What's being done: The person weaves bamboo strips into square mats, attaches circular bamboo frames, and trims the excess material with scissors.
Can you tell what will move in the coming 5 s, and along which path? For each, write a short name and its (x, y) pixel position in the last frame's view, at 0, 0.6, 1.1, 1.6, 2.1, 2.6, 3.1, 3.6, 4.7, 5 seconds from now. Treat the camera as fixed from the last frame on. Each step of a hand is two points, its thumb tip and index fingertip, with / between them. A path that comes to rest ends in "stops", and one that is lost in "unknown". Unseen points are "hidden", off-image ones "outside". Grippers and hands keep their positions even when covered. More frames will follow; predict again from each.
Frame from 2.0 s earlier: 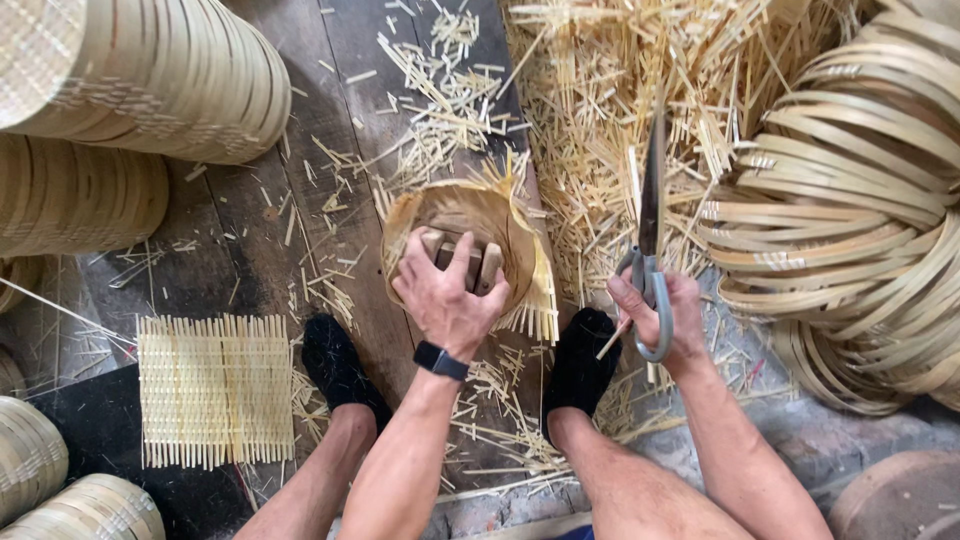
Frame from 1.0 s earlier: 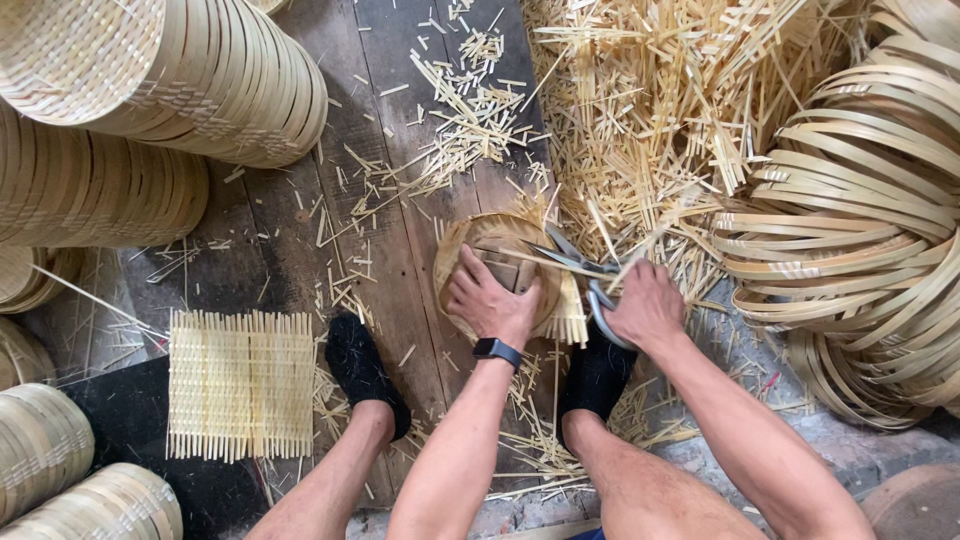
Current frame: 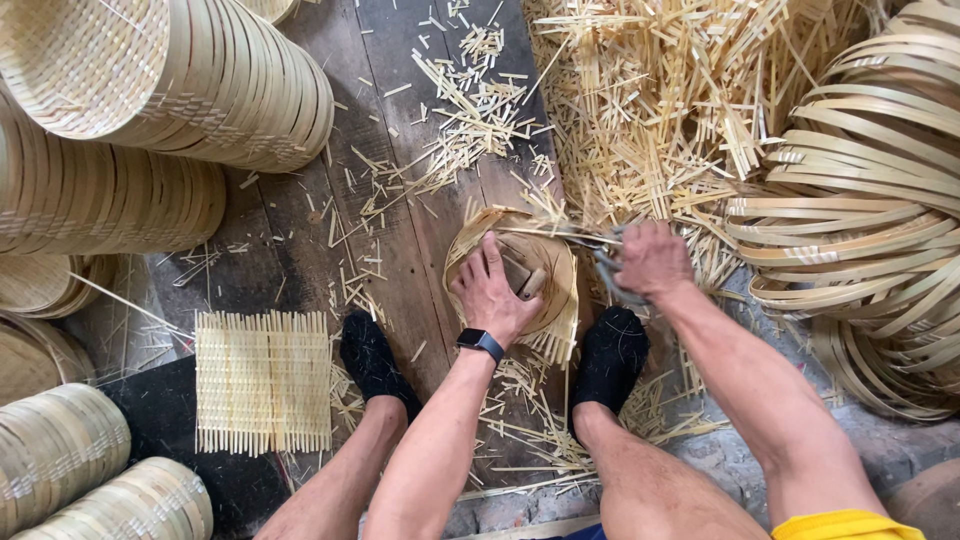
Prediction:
large metal scissors: (605, 249) (610, 234) (603, 238) (601, 240) (591, 244) (591, 241) (567, 242) (575, 237) stops
round wooden mold with handle: (518, 276) (509, 274) (515, 275) (516, 274) (514, 280) (511, 286) (511, 285) (512, 278) (515, 294) (515, 295)
left hand: (541, 288)/(487, 227) (551, 298)/(481, 239) (535, 315)/(509, 236) (515, 324)/(528, 247) (551, 296)/(501, 244) (538, 317)/(535, 263) (526, 325)/(543, 291) (542, 298)/(495, 238) (511, 326)/(540, 284) (511, 329)/(540, 300)
right hand: (631, 244)/(641, 241) (639, 246)/(659, 240) (630, 240)/(650, 241) (628, 238)/(645, 234) (607, 262)/(643, 238) (608, 246)/(634, 240) (594, 242)/(621, 230) (612, 241)/(620, 229) (638, 248)/(651, 258) (613, 256)/(633, 256)

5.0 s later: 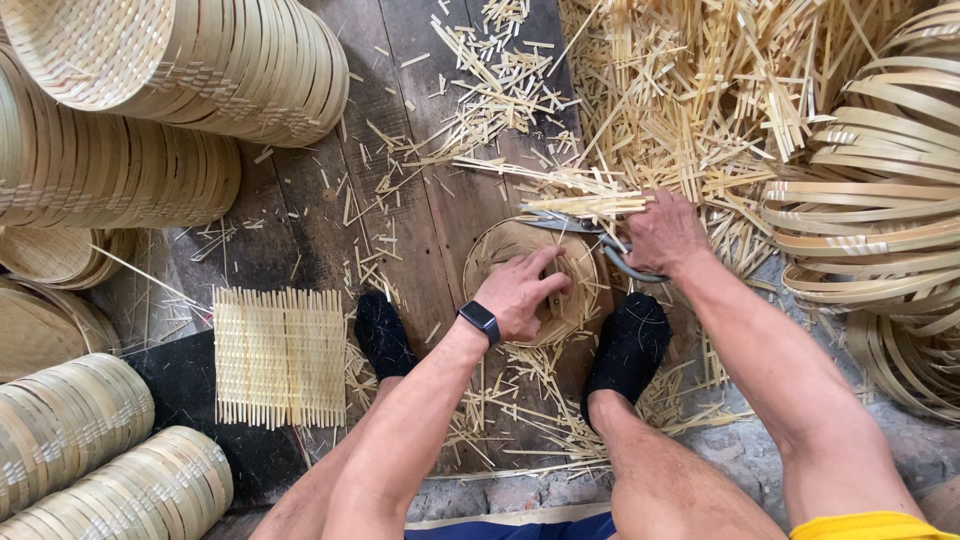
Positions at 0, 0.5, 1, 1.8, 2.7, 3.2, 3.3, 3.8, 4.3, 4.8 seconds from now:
large metal scissors: (600, 229) (596, 240) (589, 240) (687, 182) (683, 191) stops
round woven bamboo tray: (531, 279) (523, 282) (523, 282) (529, 287) (535, 295) (529, 298) (526, 300) (527, 270) (523, 269) (540, 243)
round wooden mold with handle: (534, 282) (529, 285) (527, 285) (525, 301) (525, 301) (527, 307) (526, 309) (521, 268) (518, 271) (537, 298)
left hand: (530, 316)/(560, 288) (530, 317)/(552, 299) (534, 316)/(549, 301) (517, 233)/(515, 218) (539, 234)/(529, 228) (467, 295)/(459, 292) (470, 301)/(470, 297) (486, 305)/(490, 303) (492, 312)/(495, 307) (515, 278)/(507, 247)
right hand: (638, 244)/(658, 245) (613, 269)/(660, 256) (611, 260)/(648, 239) (662, 231)/(741, 193) (579, 271)/(589, 268) (574, 290)/(598, 288) (573, 290)/(598, 287) (573, 296)/(576, 296) (572, 289)/(584, 286) (539, 286)/(562, 252)

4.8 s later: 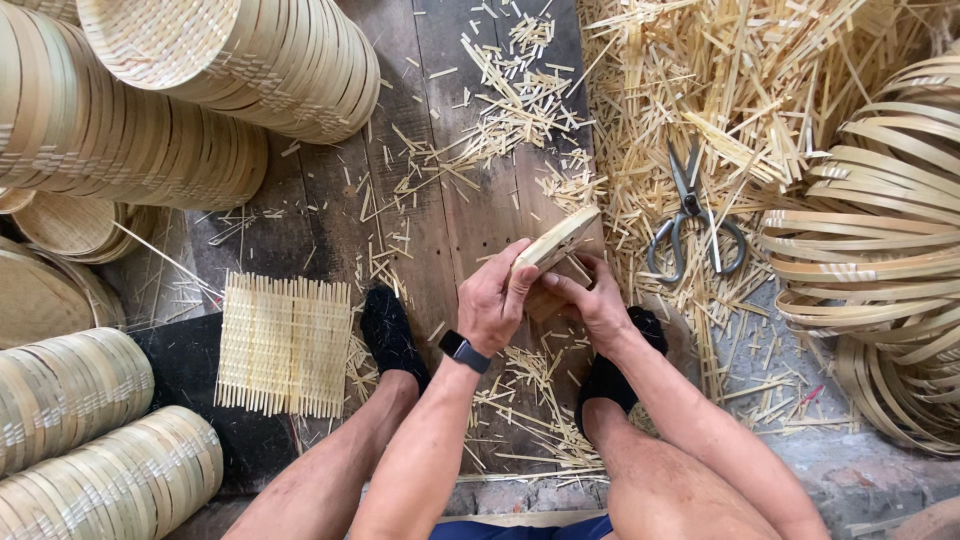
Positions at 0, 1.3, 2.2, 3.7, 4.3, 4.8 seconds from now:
round woven bamboo tray: (555, 240) (467, 120) (125, 34) (137, 72) stops
round wooden mold with handle: (552, 285) (586, 303) (595, 296) (537, 237) (520, 256) (509, 254)
left hand: (532, 266)/(525, 239) (450, 214)/(472, 197) (205, 93)/(217, 72) (496, 243)/(497, 261) (376, 307)/(332, 277) (353, 322)/(336, 319)
right hand: (551, 281)/(573, 255) (626, 326)/(613, 274) (642, 313)/(628, 280) (574, 264)/(565, 225) (593, 282)/(589, 269) (578, 287)/(576, 273)

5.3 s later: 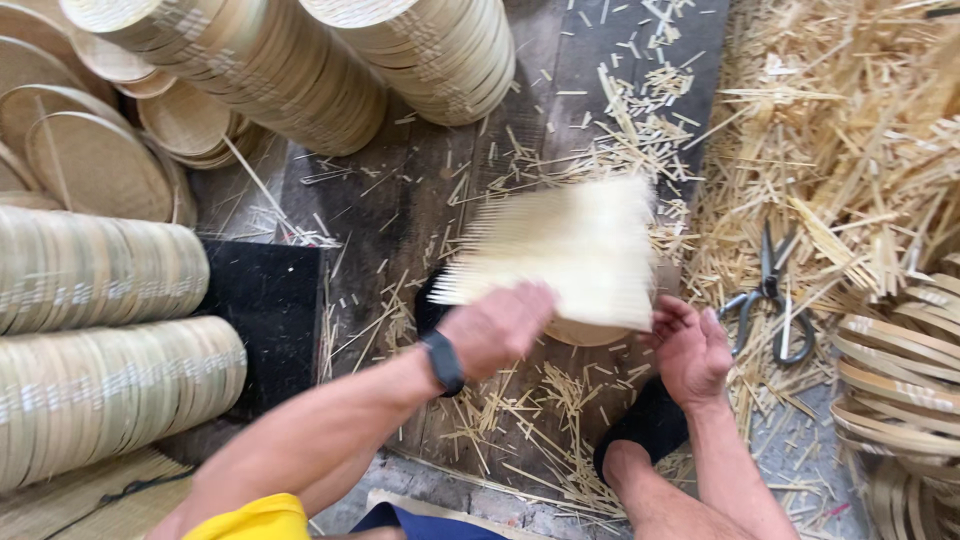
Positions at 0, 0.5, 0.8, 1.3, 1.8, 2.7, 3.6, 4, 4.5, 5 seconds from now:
square woven bamboo mat: (555, 252) (613, 281) (606, 284) (603, 284) (614, 281) (643, 270) (631, 294) stops
circular bamboo hoop: hidden hidden hidden hidden hidden outside (721, 350) (696, 360) (692, 365) (687, 314)
left hand: (536, 313)/(552, 298) (527, 268)/(500, 242) (522, 276)/(514, 263) (522, 275)/(498, 247) (564, 336)/(608, 298) (593, 329)/(637, 281) (657, 261)/(653, 286) (651, 257)/(631, 283) (651, 254)/(640, 285) (600, 226)/(598, 265)
right hand: (710, 312)/(668, 304) (653, 309)/(662, 295) (650, 313)/(665, 305) (648, 311)/(665, 303) (663, 311)/(693, 299) outside (872, 324)/(836, 362) (825, 322)/(815, 366) (843, 321)/(827, 375) (846, 321)/(799, 333)

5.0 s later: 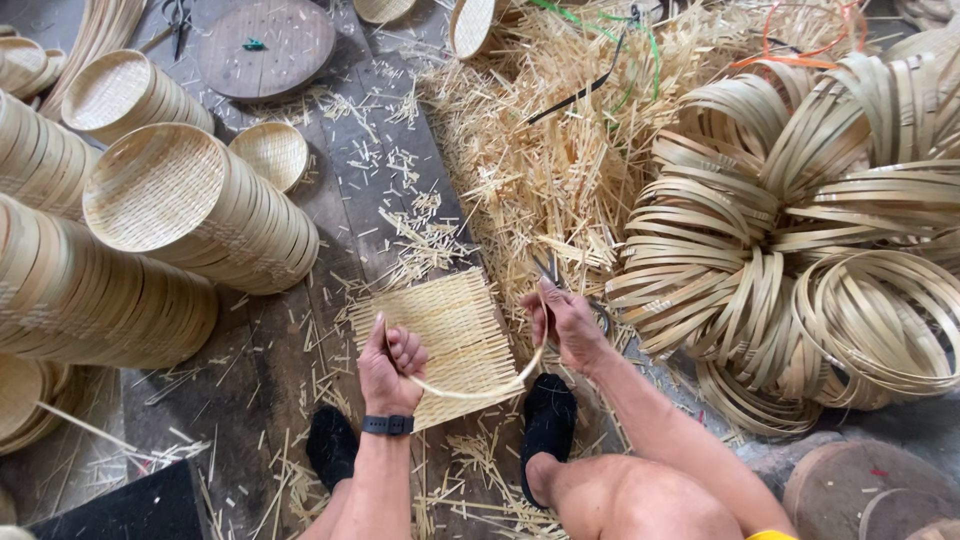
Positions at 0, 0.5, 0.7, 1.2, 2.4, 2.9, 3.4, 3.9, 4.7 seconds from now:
circular bamboo hoop: (465, 337) (442, 317) (433, 318) (434, 333) (438, 330) (430, 332) (444, 353) (436, 341) (438, 351)
left hand: (374, 315)/(388, 342) (352, 323)/(372, 336) (345, 333)/(365, 343) (398, 336)/(416, 319) (332, 316)/(359, 320) (322, 312)/(343, 333) (359, 308)/(359, 335) (337, 339)/(357, 356) (389, 376)/(378, 361)
right hand: (542, 284)/(529, 307) (511, 286)/(507, 284) (494, 277)/(493, 278) (433, 319)/(429, 281) (503, 241)/(488, 273) (498, 259)/(489, 291) (482, 272)/(514, 294) (490, 261)/(511, 294) (488, 331)/(493, 321)

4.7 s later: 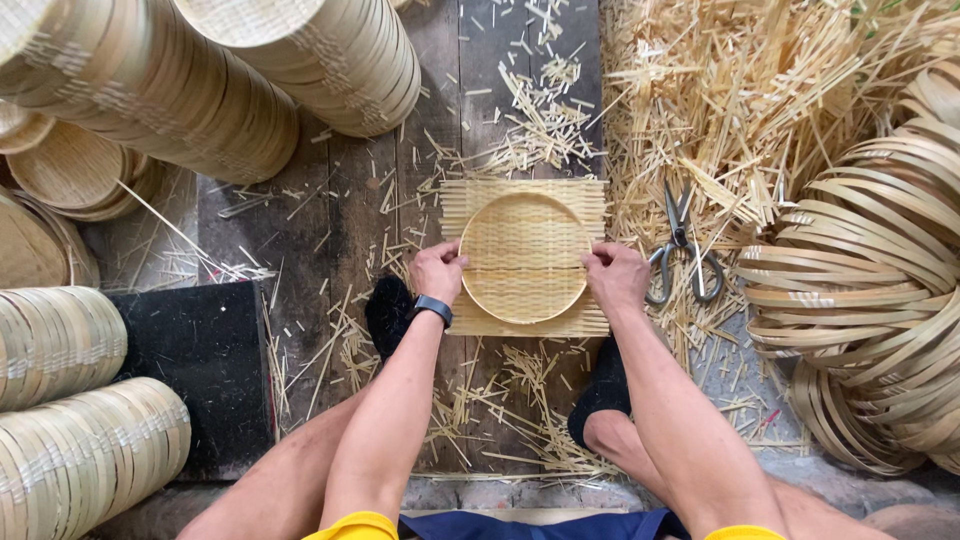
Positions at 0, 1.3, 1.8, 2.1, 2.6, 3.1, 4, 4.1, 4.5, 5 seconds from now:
large metal scissors: (679, 240) (679, 240) (679, 240) (679, 240) (679, 240) (679, 240) (679, 240) (679, 240) (679, 240) (676, 280)
round wooden mold with handle: hidden hidden hidden hidden hidden hidden (546, 203) (537, 239) (516, 276) (526, 243)
square woven bamboo mat: (523, 256) (523, 256) (523, 256) (534, 240) (530, 247) (529, 256) (556, 232) (538, 263) (522, 273) (528, 251)
circular bamboo hoop: (523, 258) (522, 258) (520, 259) (539, 252) (531, 251) (528, 261) (555, 239) (536, 263) (520, 278) (523, 252)
left hand: (464, 262)/(458, 242) (461, 258)/(452, 253) (465, 239)/(455, 230) (533, 191)/(532, 185) (532, 184)/(526, 189) (532, 183)/(520, 195) (545, 247)/(539, 229) (513, 293)/(529, 281) (510, 312)/(495, 267) (529, 267)/(540, 215)
right hand: (586, 258)/(595, 250) (583, 254)/(591, 249) (542, 264)/(565, 227) (490, 315)/(493, 262) (534, 207)/(545, 180) (551, 185)/(552, 212) (772, 270)/(786, 278) (713, 321)/(715, 326) (646, 307)/(685, 290) (648, 319)/(655, 312)

